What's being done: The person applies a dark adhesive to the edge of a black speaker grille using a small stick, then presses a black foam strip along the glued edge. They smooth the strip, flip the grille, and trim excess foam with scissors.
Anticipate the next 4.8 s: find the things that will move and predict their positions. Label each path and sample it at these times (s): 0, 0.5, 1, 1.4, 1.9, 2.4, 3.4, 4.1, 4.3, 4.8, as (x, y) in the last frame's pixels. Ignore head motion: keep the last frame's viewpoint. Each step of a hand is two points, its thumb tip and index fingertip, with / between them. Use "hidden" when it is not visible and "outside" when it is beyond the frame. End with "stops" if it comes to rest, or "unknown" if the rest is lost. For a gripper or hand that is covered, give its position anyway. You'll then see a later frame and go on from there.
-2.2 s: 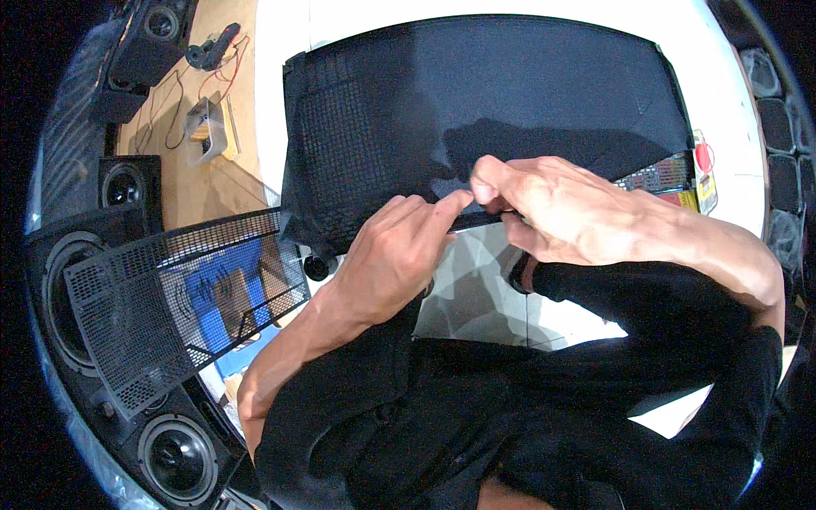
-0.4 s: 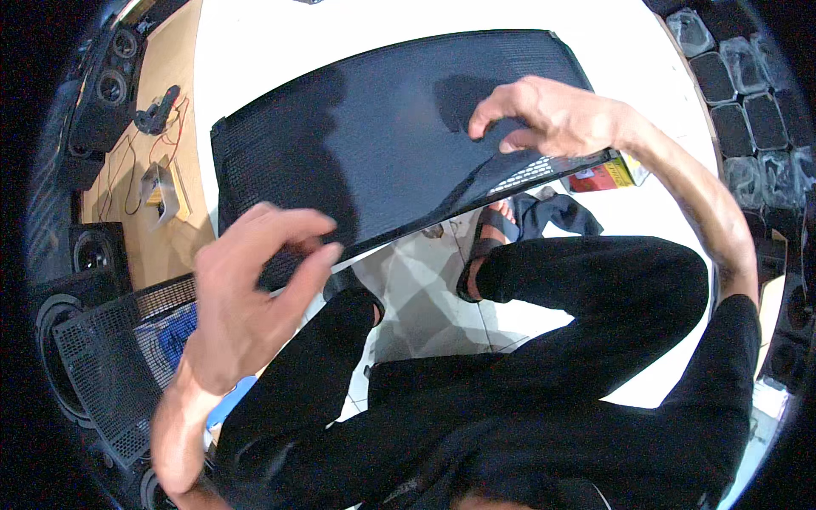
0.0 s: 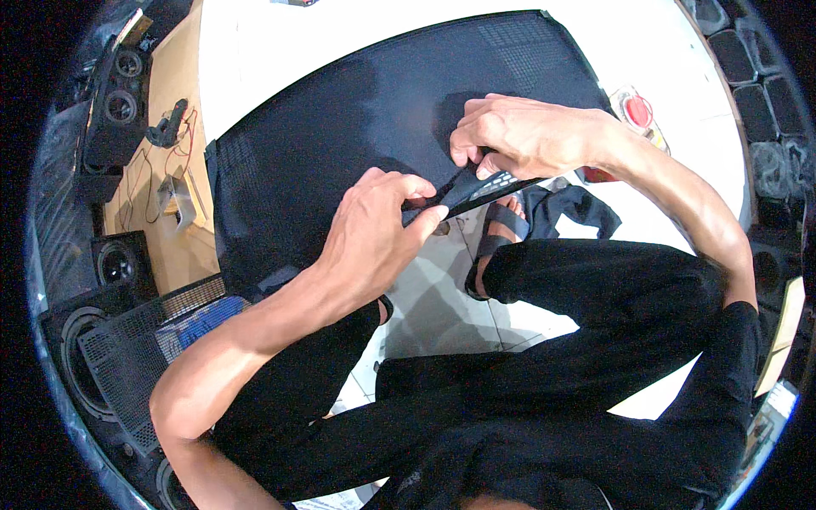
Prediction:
black speaker grille with foam backing: (402, 134) (401, 132) (406, 131) (406, 130) (403, 133) (402, 133) (373, 147) (436, 128) (445, 121) (453, 119)
left hand: (434, 215)/(425, 195) (446, 212)/(437, 201) (451, 217)/(446, 207) (452, 222)/(448, 214) (452, 234)/(455, 187) (399, 247)/(396, 208) (314, 234)/(294, 195) (506, 171)/(499, 140) (546, 146)/(519, 127) (566, 158)/(545, 108)
right hand: (485, 172)/(472, 160) (488, 165)/(478, 155) (503, 194)/(488, 179) (505, 200)/(507, 192) (526, 190)/(521, 178) (450, 202)/(441, 210) (472, 186)/(475, 195) (573, 97)/(561, 76) (566, 81)/(575, 68) (611, 116)/(599, 97)

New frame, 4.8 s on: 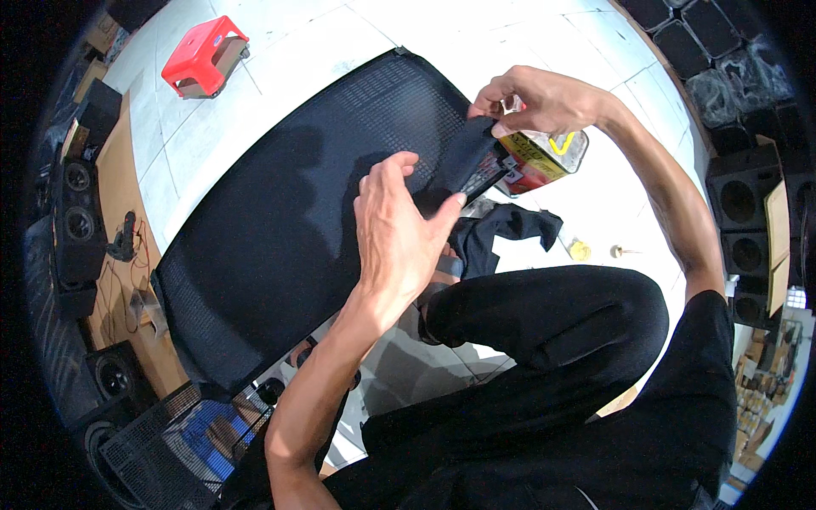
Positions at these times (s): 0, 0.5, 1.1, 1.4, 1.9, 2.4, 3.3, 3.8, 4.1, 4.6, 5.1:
left hand: (450, 202)/(414, 159) (478, 202)/(468, 184) (488, 168)/(488, 151) (489, 174)/(493, 156) (500, 184)/(492, 154) (514, 213)/(497, 179) (468, 227)/(465, 199) (474, 222)/(470, 205) (473, 226)/(471, 202) (475, 218)/(472, 202) (478, 220)/(471, 183)
right hand: (493, 134)/(479, 116) (530, 157)/(521, 148) (533, 166)/(526, 159) (530, 165)/(520, 156) (527, 162)/(519, 158) (492, 142)/(468, 83) (512, 216)/(482, 164) (501, 221)/(482, 156) (485, 207)/(436, 161) (506, 225)/(477, 162) (505, 201)/(488, 173)

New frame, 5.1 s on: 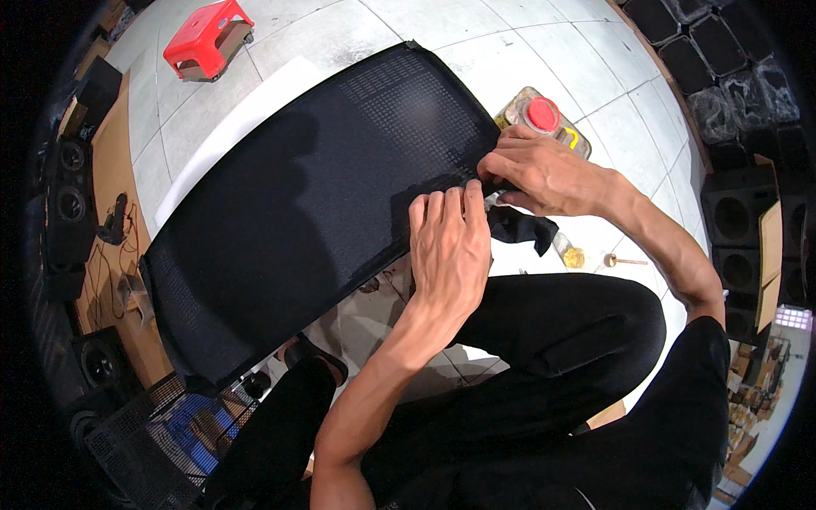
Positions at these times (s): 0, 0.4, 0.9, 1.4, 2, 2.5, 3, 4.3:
black speaker grille with foam backing: (325, 198) (324, 199) (328, 195) (323, 202) (279, 227) (182, 134) hidden (99, 305)
left hand: (478, 221)/(474, 183) (441, 241)/(427, 187) (301, 233)/(254, 196) (279, 232)/(231, 199) (276, 292)/(205, 252) (273, 320)/(210, 305) (212, 261)/(225, 209) (160, 423)/(123, 370)
right hand: (506, 203)/(491, 174) (483, 223)/(448, 188) (445, 252)/(395, 221) (449, 246)/(409, 203) (377, 261)/(354, 256) (179, 60)/(198, 18) unknown

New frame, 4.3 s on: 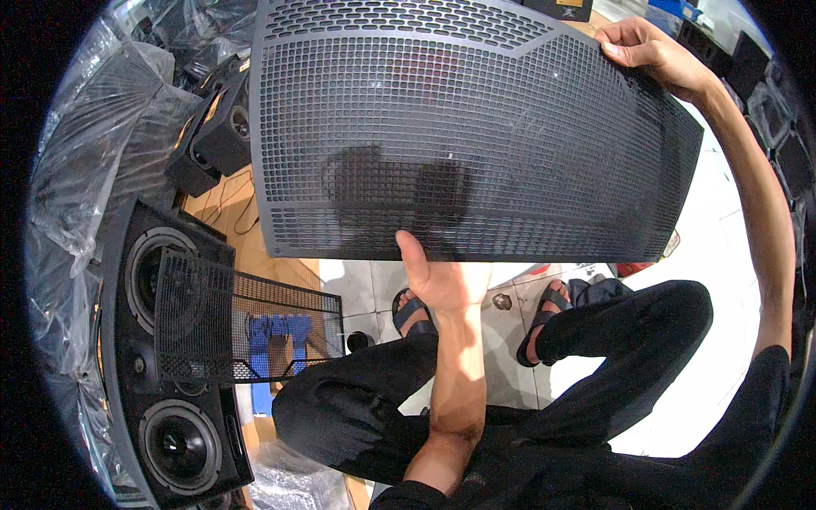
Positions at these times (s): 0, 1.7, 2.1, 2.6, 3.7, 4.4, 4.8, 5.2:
black speaker grille with foam backing: (472, 140) (520, 135) (512, 133) (500, 135) (459, 150) (459, 149) (470, 147) (470, 146)
left hand: (390, 243)/(427, 183) (390, 225)/(405, 186) (408, 212)/(427, 175) (389, 231)/(422, 177) (416, 233)/(453, 173) stops
right hand: (598, 56)/(603, 69) (584, 23)/(589, 32) (595, 28)/(597, 34) (586, 37)/(585, 41) (484, 163)/(462, 147) (498, 195)/(480, 179) (514, 246)/(483, 213) (511, 229)/(483, 189)

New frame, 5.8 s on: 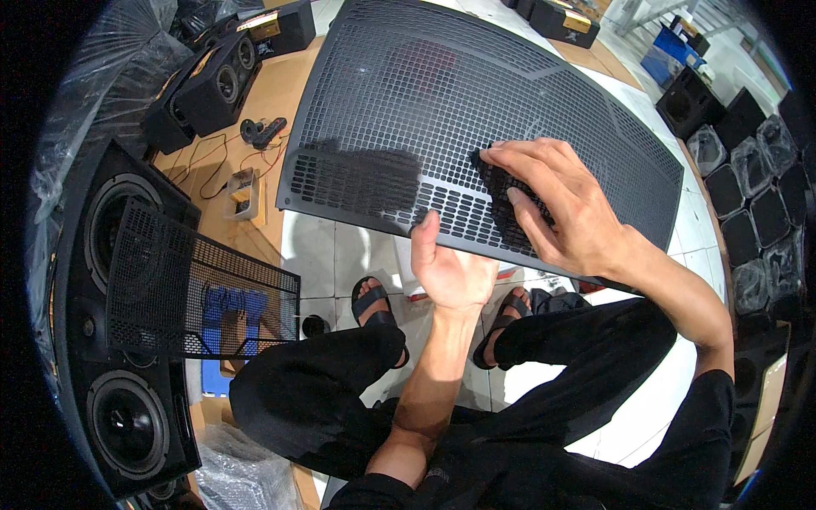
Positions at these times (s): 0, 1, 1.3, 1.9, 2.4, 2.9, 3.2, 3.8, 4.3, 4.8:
black speaker grille with foam backing: (478, 138) (482, 139) (485, 139) (486, 140) (487, 142) (483, 139) (441, 115) (470, 223) (465, 227) (456, 231)
left hand: (422, 216)/(450, 167) (436, 216)/(445, 175) (442, 214)/(452, 173) (437, 217)/(449, 175) (421, 211)/(438, 174) (406, 204)/(427, 164) (392, 187)/(413, 181) (327, 226)/(339, 214) (342, 224)/(347, 219) (338, 227)/(341, 221)
right hand: (519, 198)/(499, 156) (542, 209)/(518, 179) (510, 199)/(506, 175) (499, 210)/(496, 193) (552, 292)/(546, 269) (589, 91)/(589, 97) (569, 122)/(580, 103) (531, 263)/(535, 253) (430, 249)/(439, 208) (477, 228)/(487, 194)

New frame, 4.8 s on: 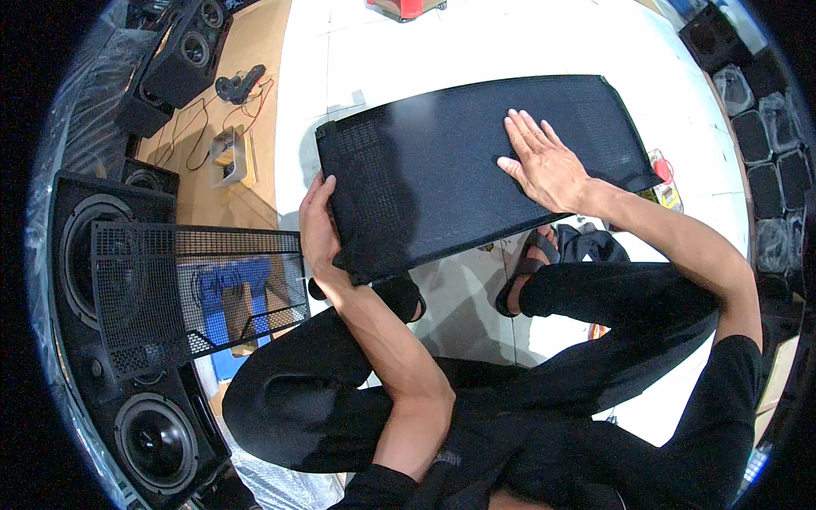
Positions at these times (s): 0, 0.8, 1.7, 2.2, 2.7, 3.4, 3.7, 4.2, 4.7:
black speaker grille with foam backing: (472, 166) (511, 163) (507, 161) (505, 162) (511, 157) (512, 160) (513, 160) (486, 165) (488, 153)
left hand: (329, 177)/(334, 168) (586, 198)/(576, 171) (563, 216)/(566, 185) (566, 213)/(569, 191) (580, 220)/(581, 184) (576, 221)/(578, 184) (585, 218)/(587, 184) (573, 123)/(571, 122) (482, 85)/(467, 78)
right hand: (498, 163)/(507, 121) (633, 216)/(630, 183) (606, 181)/(607, 179) (636, 179)/(636, 173) (657, 159)/(662, 148) (629, 143)/(637, 106) (640, 167)/(647, 123) (684, 142)/(683, 138) (636, 293)/(624, 305)

